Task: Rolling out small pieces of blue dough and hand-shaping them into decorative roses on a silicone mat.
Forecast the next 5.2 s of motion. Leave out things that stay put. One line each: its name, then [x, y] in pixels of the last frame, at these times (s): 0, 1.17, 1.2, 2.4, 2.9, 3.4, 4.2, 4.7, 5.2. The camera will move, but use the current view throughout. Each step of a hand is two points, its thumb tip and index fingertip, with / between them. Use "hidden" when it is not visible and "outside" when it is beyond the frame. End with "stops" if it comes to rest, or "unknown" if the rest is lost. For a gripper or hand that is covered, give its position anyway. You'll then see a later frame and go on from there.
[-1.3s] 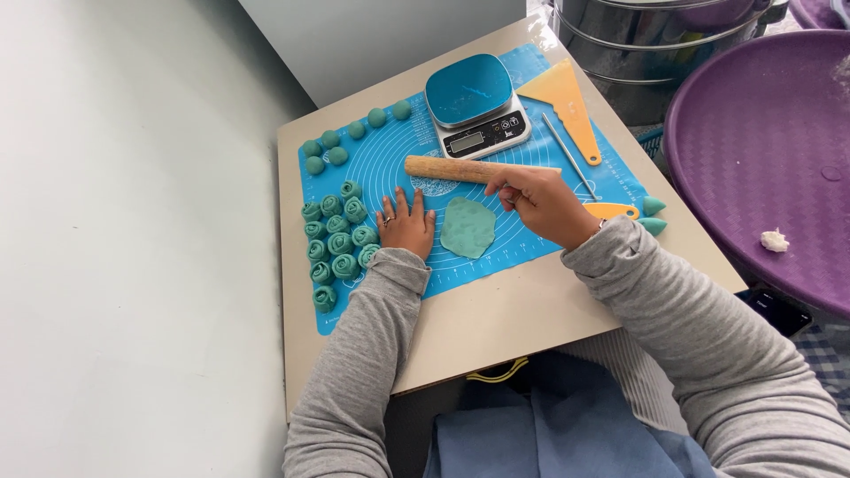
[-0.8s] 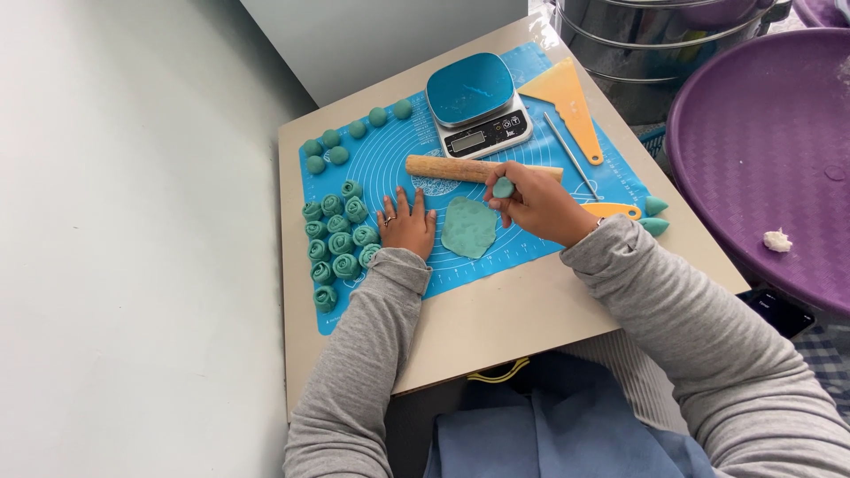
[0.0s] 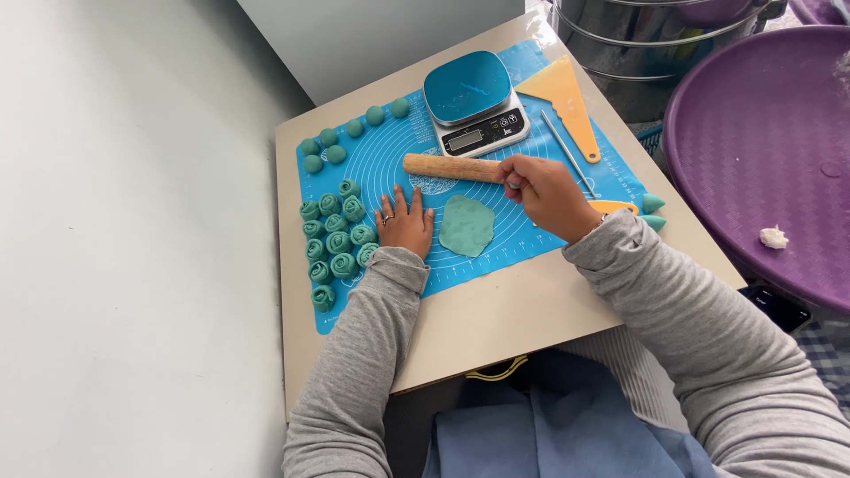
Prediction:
right hand: [513, 169]/[501, 181] [508, 174]/[492, 175] [509, 173]/[493, 176] [491, 186]/[495, 197] [494, 188]/[488, 187] [489, 194]/[487, 200] [490, 185]/[490, 182] [490, 186]/[493, 199] [496, 179]/[497, 195]

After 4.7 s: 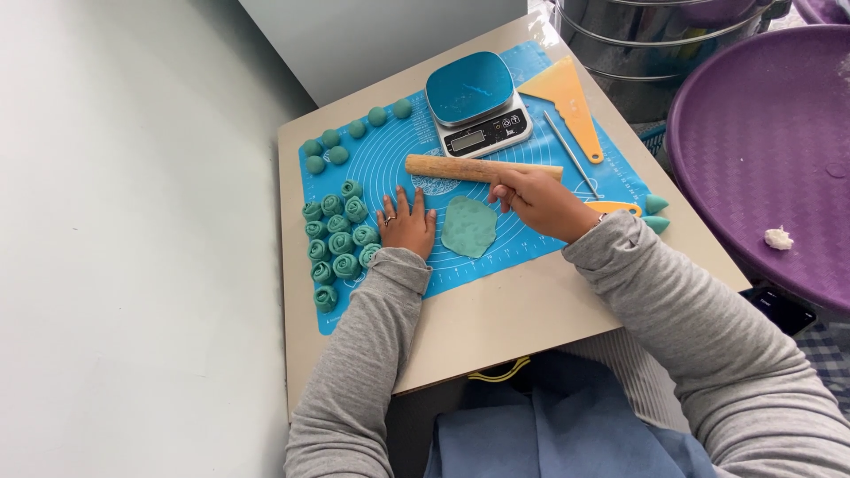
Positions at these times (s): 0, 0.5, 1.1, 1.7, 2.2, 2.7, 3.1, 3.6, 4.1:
small piece of blue-green dough: hidden hidden hidden hidden [521, 176] [517, 177] [514, 178] [505, 185] [496, 193]
right hand: [492, 186]/[496, 199] [499, 179]/[500, 195] [500, 173]/[492, 183] [516, 168]/[503, 179] [503, 171]/[503, 172] [516, 175]/[497, 179] [502, 184]/[493, 173] [501, 182]/[497, 192] [493, 193]/[482, 186]

